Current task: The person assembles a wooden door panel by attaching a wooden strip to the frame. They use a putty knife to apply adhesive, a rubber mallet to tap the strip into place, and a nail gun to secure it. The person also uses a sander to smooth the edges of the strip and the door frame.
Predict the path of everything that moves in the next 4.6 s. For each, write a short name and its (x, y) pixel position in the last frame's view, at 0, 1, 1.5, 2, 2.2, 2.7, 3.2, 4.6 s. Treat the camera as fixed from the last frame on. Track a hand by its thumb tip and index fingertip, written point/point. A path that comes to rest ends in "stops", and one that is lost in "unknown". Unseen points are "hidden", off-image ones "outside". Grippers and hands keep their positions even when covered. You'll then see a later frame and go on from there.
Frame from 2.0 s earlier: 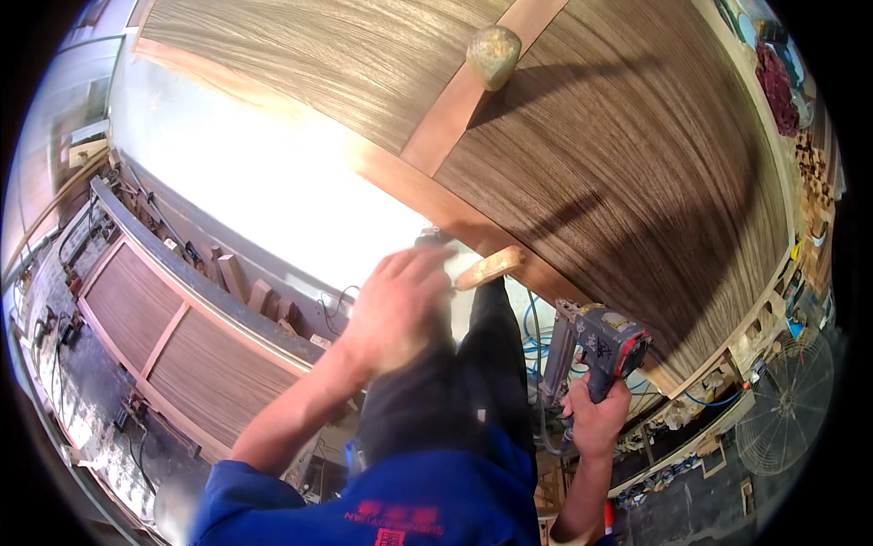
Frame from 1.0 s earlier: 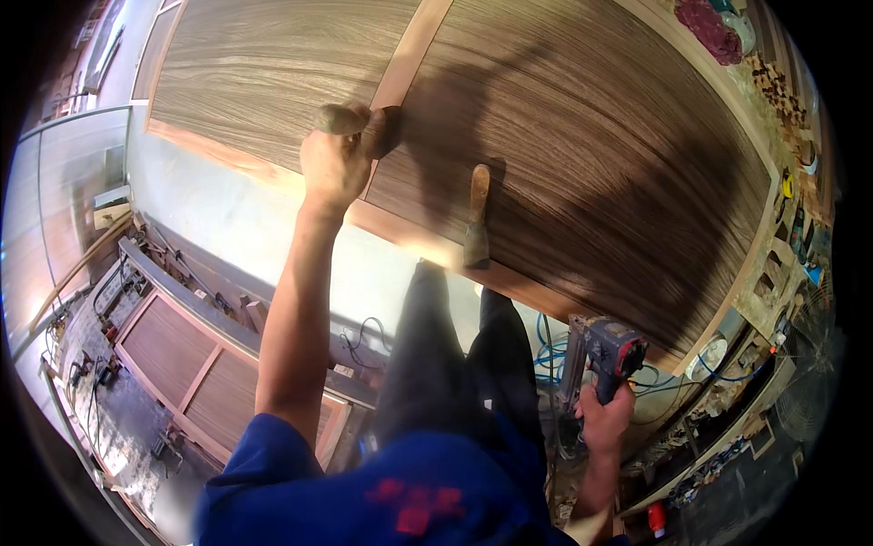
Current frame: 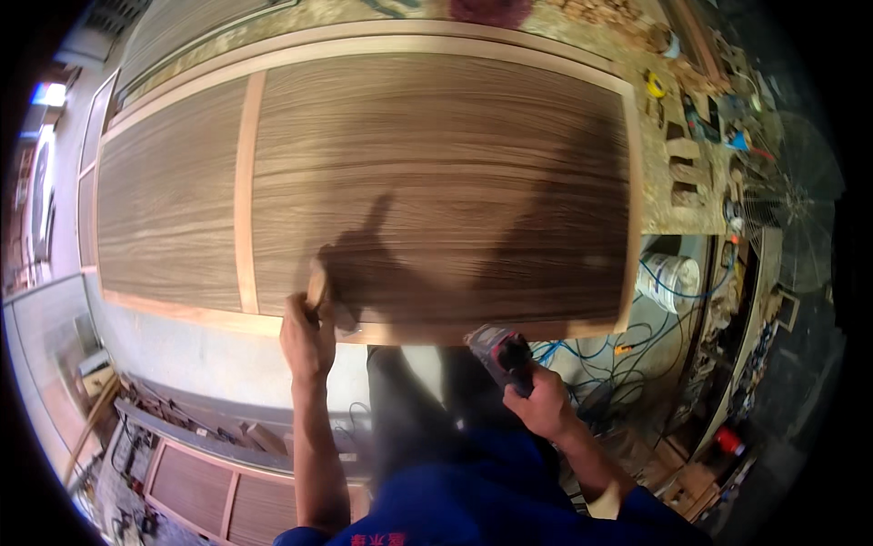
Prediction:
gray and red pneumatic nail gun: (502, 358) (543, 397) (523, 384) (499, 360) (499, 357) (500, 358) (541, 356) (515, 84)
wide putty knife with wooden handle: (327, 298) (303, 232) stops
narrow putty knife with wooden handle: hidden hidden (393, 301) (414, 308) (418, 304) (421, 307) (379, 211) (441, 75)
left hand: (316, 313)/(309, 294) (330, 201)/(301, 183) (401, 304)/(397, 298) (409, 313)/(407, 305) (414, 311)/(409, 304) (413, 313)/(408, 310) (379, 213)/(388, 206) (429, 71)/(436, 58)
right hand: (506, 391)/(509, 371) (537, 422)/(542, 413) (509, 411)/(513, 408) (489, 379)/(491, 366) (489, 377)/(491, 367) (485, 381)/(489, 366) (528, 379)/(533, 370) (506, 93)/(508, 91)

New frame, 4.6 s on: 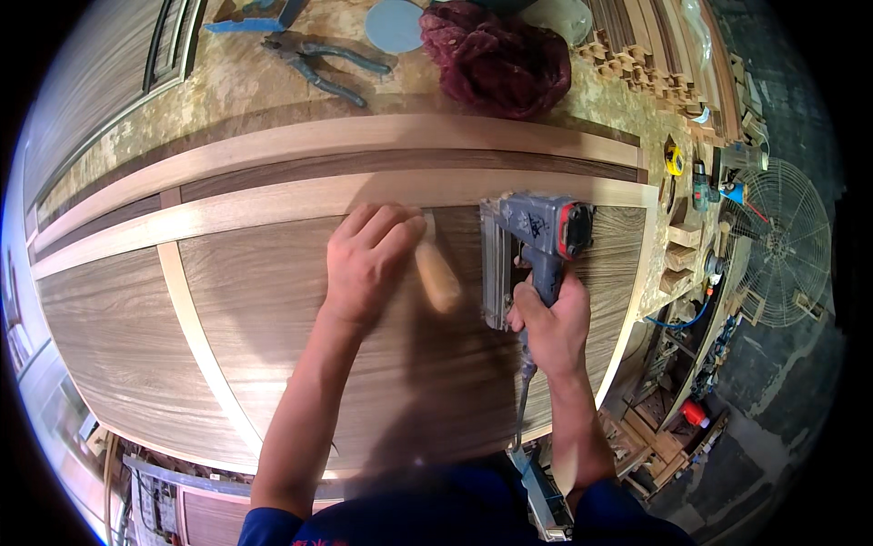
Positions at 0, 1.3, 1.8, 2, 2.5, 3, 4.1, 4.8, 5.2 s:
gray and red pneumatic nail gun: (529, 253) (541, 323) stops
narrow putty knife with wooden handle: (432, 266) (425, 287) stops
round orbital sander with yellow pad: hidden (734, 294) (711, 268) (709, 296) (454, 523) (260, 517) (259, 495) (303, 513) (277, 509)
left hand: (408, 237)/(420, 224) (325, 310)/(316, 309) (322, 479)/(312, 471) (342, 502)/(340, 500) (343, 472)/(341, 470) (377, 483)/(378, 480) (386, 481)/(388, 478) (278, 447)/(271, 443) (278, 461)/(285, 444)
right hand: (520, 285)/(520, 272) (627, 311)/(637, 298) (708, 265)/(721, 261) (712, 297)/(702, 290) (483, 485)/(481, 471) (291, 469)/(263, 467) (278, 450)/(251, 452) (332, 487)/(303, 485) (307, 471)/(277, 469)

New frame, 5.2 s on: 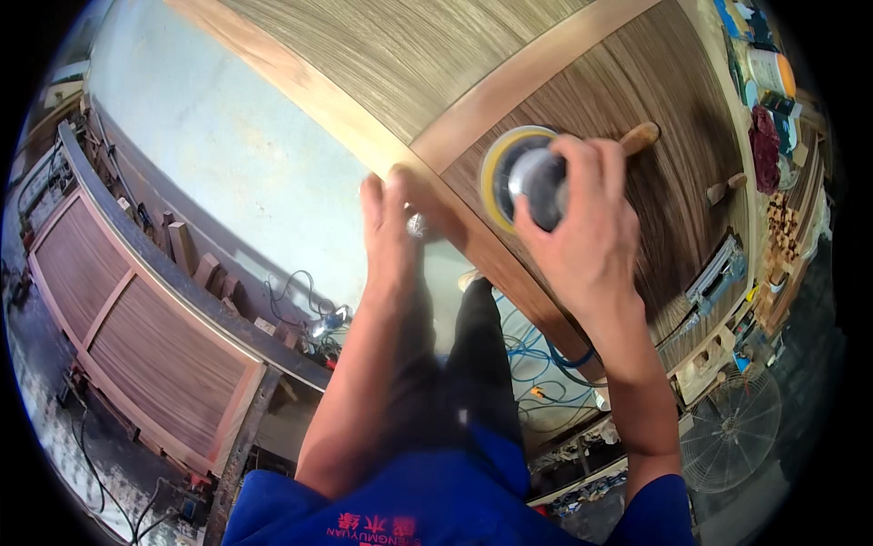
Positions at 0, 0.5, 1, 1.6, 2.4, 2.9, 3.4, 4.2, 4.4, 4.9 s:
round orbital sander with yellow pad: (529, 182) (444, 132) (553, 89) (591, 424) (375, 219) (699, 132) (636, 311) (671, 401) (690, 380) (740, 396)
left hand: (393, 173)/(405, 172) (357, 247)/(370, 237) (367, 250)/(359, 238) (421, 167)/(392, 157) (319, 271)/(320, 262) (317, 263)/(321, 251) (424, 210)/(437, 158) (581, 242)/(597, 210) (593, 269)/(606, 237) (572, 181)/(577, 148)
right hand: (527, 203)/(555, 146) (479, 164)/(485, 112) (543, 102)/(568, 65) (575, 420)/(604, 399) (364, 242)/(385, 180) (518, 144)/(605, 120) (610, 314)/(656, 279) (662, 403)/(680, 402) (683, 385)/(699, 379) (722, 329)/(725, 324)

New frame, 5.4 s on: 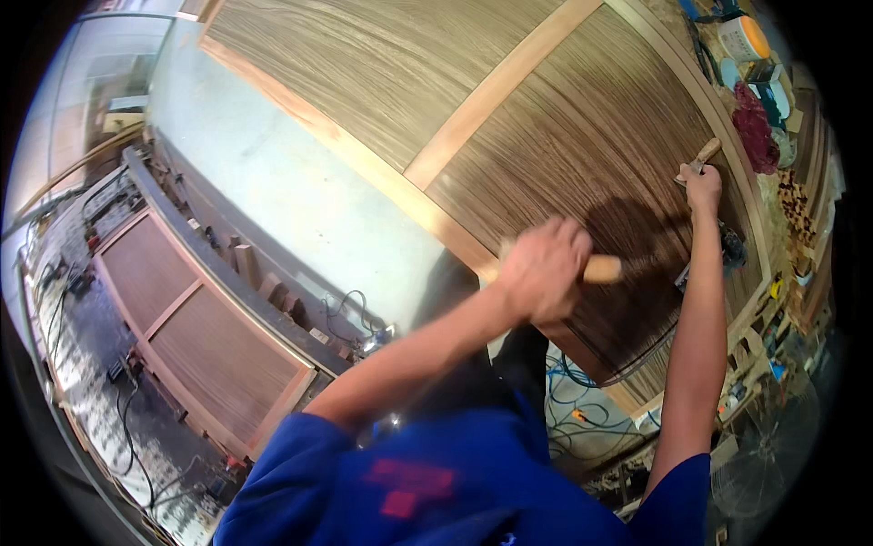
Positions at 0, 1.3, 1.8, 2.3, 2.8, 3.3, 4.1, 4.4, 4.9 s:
gray and red pneumatic nail gun: (726, 254) (726, 254) (697, 254) (613, 131) (577, 135) stops
wide putty knife with wooden handle: (559, 268) (330, 260) (303, 215) (304, 81) (329, 46) (344, 52) (329, 27) (329, 30) (346, 20)
narrow putty knife with wooden handle: (697, 162) (313, 267) (291, 246) (275, 102) (292, 59) (308, 60) (636, 13) outside (338, 160)
left hand: (573, 280)/(573, 257) (333, 257)/(338, 266) (307, 215)/(308, 224) (305, 86)/(304, 96) (320, 51)/(319, 57) (334, 62)/(336, 66) (347, 19)/(346, 35) (337, 14)/(342, 33) outside/(360, 15)
right hand: (682, 160)/(687, 168) (466, 234)/(461, 200) (697, 263)/(703, 268) (591, 156)/(592, 169) (552, 156)/(575, 170) (451, 196)/(462, 204) (642, 10)/(641, 19) outside/(587, 4) (344, 173)/(351, 151)

